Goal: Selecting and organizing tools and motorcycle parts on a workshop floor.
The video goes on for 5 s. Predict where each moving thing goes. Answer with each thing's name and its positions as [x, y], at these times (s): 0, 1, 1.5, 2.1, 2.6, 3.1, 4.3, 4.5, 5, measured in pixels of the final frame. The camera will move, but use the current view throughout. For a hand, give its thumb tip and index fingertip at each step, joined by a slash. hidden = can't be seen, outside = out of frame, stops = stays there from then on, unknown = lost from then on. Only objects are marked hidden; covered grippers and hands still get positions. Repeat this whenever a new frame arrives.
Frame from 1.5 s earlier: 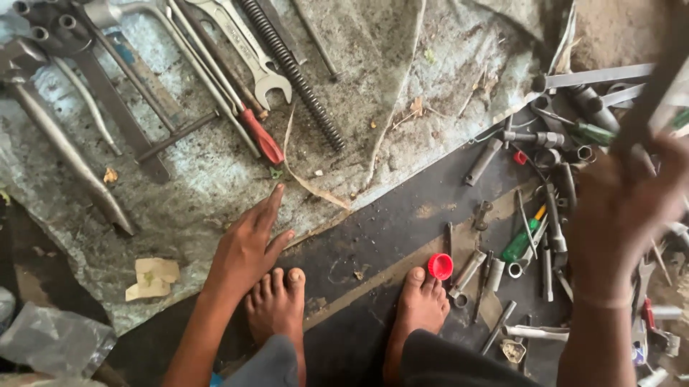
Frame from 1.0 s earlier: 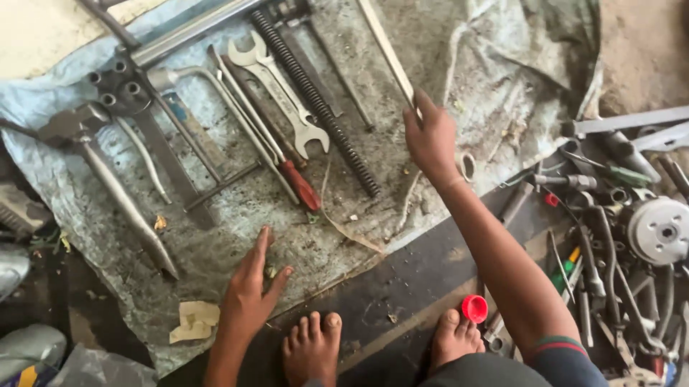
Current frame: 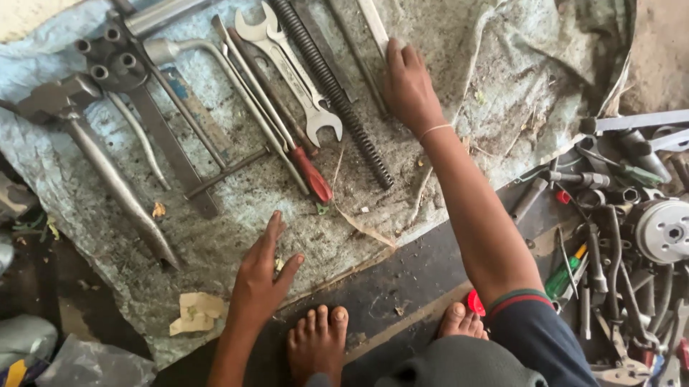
long silver ring spanner: [381, 41] [386, 47] [386, 56] [388, 68] [400, 72] stops
bent steel rod: [616, 258] [616, 258] [616, 258] [616, 258] [616, 258] [616, 258] [497, 161] [444, 44] [436, 46]
short socket-ended wrench: hidden hidden hidden hidden hidden hidden [480, 171] [425, 54] [393, 6]
left hand: [301, 258]/[275, 212] [313, 258]/[290, 210] [314, 261]/[292, 212] [316, 265]/[298, 218] [319, 260]/[301, 214] [377, 260]/[369, 213] [370, 285]/[364, 235] [359, 284]/[348, 237] [353, 268]/[339, 228]
right hand: [386, 68]/[392, 43] [400, 81]/[424, 53] [415, 157]/[420, 139] [414, 152]/[417, 130] [450, 139]/[454, 120] [649, 313]/[666, 311] [489, 182]/[487, 176] [440, 60]/[439, 62] [432, 52]/[438, 51]

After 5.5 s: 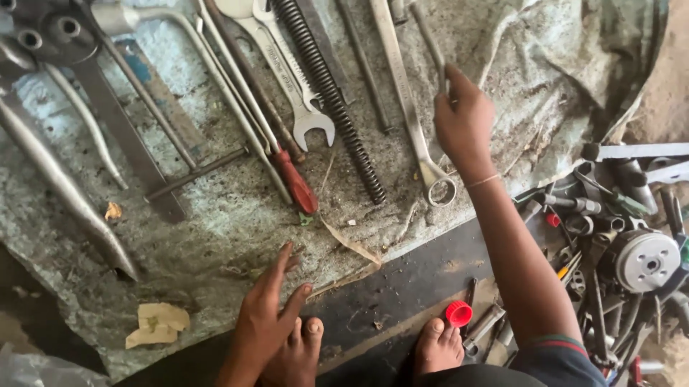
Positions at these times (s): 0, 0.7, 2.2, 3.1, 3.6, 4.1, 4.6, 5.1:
bent steel rod: [442, 70] [431, 84] [433, 93] stops
dark flat metal tool: hidden hidden hidden hidden [609, 280] [541, 298] [482, 40] outside
left hand: [306, 287]/[286, 243] [298, 280]/[276, 236] [308, 293]/[294, 248] [343, 328]/[359, 289] [348, 332]/[356, 294] [366, 343]/[365, 289] [354, 354]/[348, 297] [349, 335]/[343, 284]
right hand: [445, 96]/[446, 69] [436, 109]/[440, 78] [500, 217]/[504, 202] [618, 348]/[637, 348] [607, 282]/[615, 289] [547, 302]/[537, 293] [491, 85]/[479, 81] [431, 87]/[446, 57]

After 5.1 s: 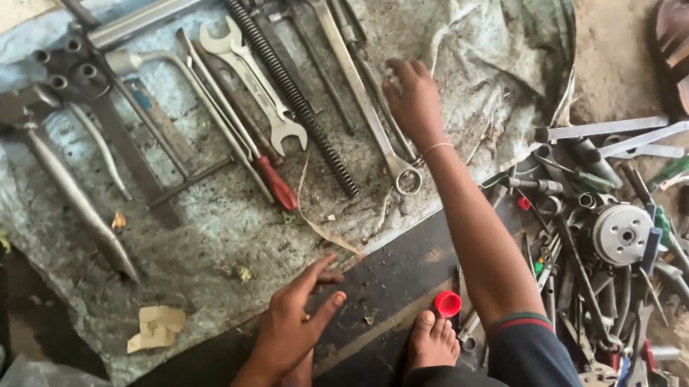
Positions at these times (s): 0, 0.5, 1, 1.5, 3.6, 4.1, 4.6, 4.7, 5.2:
round silver clutch hub: [624, 235] [624, 235] [624, 235] [650, 231] hidden hidden hidden hidden hidden
blue-handled pliers: [651, 249] [651, 249] [651, 249] [651, 249] hidden [688, 243] [646, 242] [647, 238] [425, 237]
left hand: [342, 294]/[333, 253] [335, 288]/[326, 251] [323, 271]/[322, 240] [326, 283]/[326, 249] [296, 274]/[274, 247] unknown
right hand: [386, 84]/[394, 59] [380, 81]/[387, 41] [604, 230]/[631, 222] [606, 218]/outside [627, 110]/[603, 98] outside [645, 275]/[687, 260] [649, 275]/[685, 257] [496, 228]/[467, 221]

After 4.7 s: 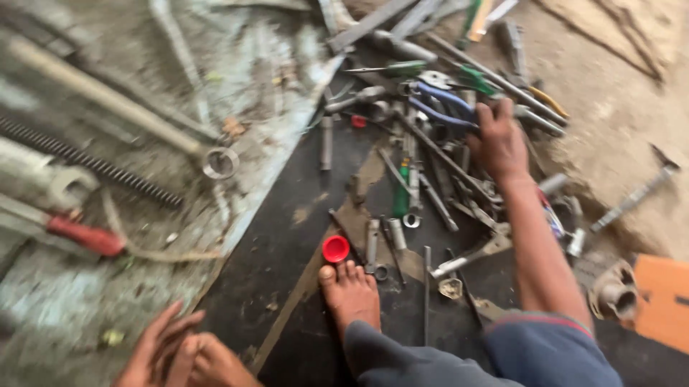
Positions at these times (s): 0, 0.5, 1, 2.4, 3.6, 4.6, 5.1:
blue-handled pliers: [452, 109] [222, 242] [63, 94] [122, 67] stops
dark ring spanner: [441, 153] [441, 153] [441, 153] [431, 155] [172, 91] [193, 79] [180, 61]
left hand: [186, 340]/[175, 306] [224, 248]/[235, 247] [72, 78]/[89, 91] [245, 204]/[205, 149] [224, 129]/[231, 138] [230, 89]/[199, 100] [238, 171]/[229, 177]
right hand: [470, 138]/[478, 109] [223, 205]/[169, 222] [294, 256]/[271, 223] [423, 154]/[432, 140] [302, 243]/[281, 233] [393, 196]/[399, 169] [408, 109]/[419, 83]

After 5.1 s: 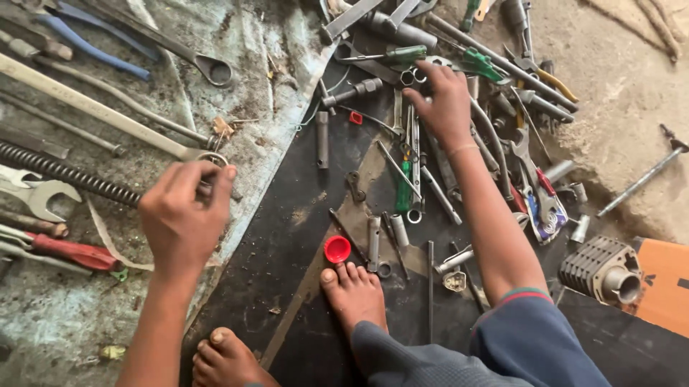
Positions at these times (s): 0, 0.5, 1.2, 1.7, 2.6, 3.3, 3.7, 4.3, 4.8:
short flat ring wrench: [371, 65] [360, 67] outside hidden hidden hidden hidden hidden hidden
dark metal socket bar: hidden hidden hidden hidden [455, 104] [225, 6] [143, 31] stops
left hand: [225, 167]/[215, 174] [171, 203]/[142, 181] outside [81, 318]/[22, 298] [168, 249]/[125, 223] [154, 307]/[98, 278] [69, 353]/[10, 341] [98, 311]/[51, 290] [149, 261]/[106, 230]
right hand: [407, 93]/[419, 65] [389, 107]/[400, 95] outside [237, 72]/[224, 25] [444, 120]/[454, 106] [223, 35]/outside outside [212, 73]/[187, 44] [435, 88]/[439, 75]

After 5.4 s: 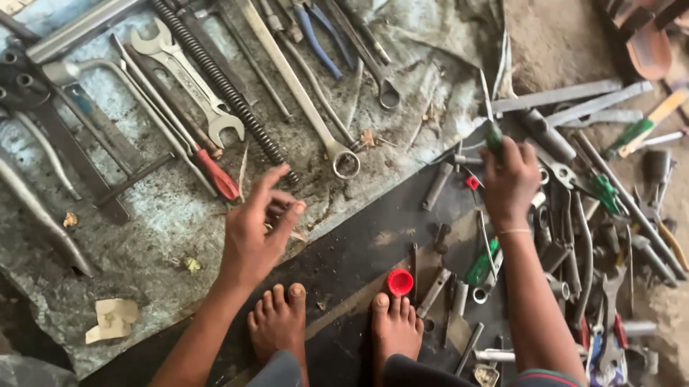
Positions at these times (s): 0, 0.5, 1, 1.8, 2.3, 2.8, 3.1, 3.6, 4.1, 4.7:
green-handled screwdriver: [492, 127] [341, 2] stops
silver open-end spanner: [562, 174] [562, 174] [562, 174] [580, 174] [430, 180] [154, 218] [97, 216] [87, 226] [92, 216] [70, 183]
flat steel strip with rounded end: hidden [536, 157] [536, 157] [555, 158] [463, 133] [411, 190] [433, 205] [420, 204] [418, 205] [411, 209]
left hand: [300, 206]/[287, 170] [240, 234]/[215, 196] [328, 202]/[317, 165] [324, 212]/[311, 174] [409, 260]/[404, 248] [182, 238]/[189, 253] [126, 232]/[127, 252] [116, 245]/[107, 265] [123, 236]/[99, 251] [96, 216]/[77, 201]
right hand: [485, 151]/[499, 140] [368, 30]/outside [561, 218]/[583, 210] [581, 172]/[583, 176] [433, 182]/[420, 189] [397, 205]/[388, 220] [422, 218]/[413, 229] [409, 216]/[400, 227] [407, 219]/[399, 230] [399, 222]/[391, 235]

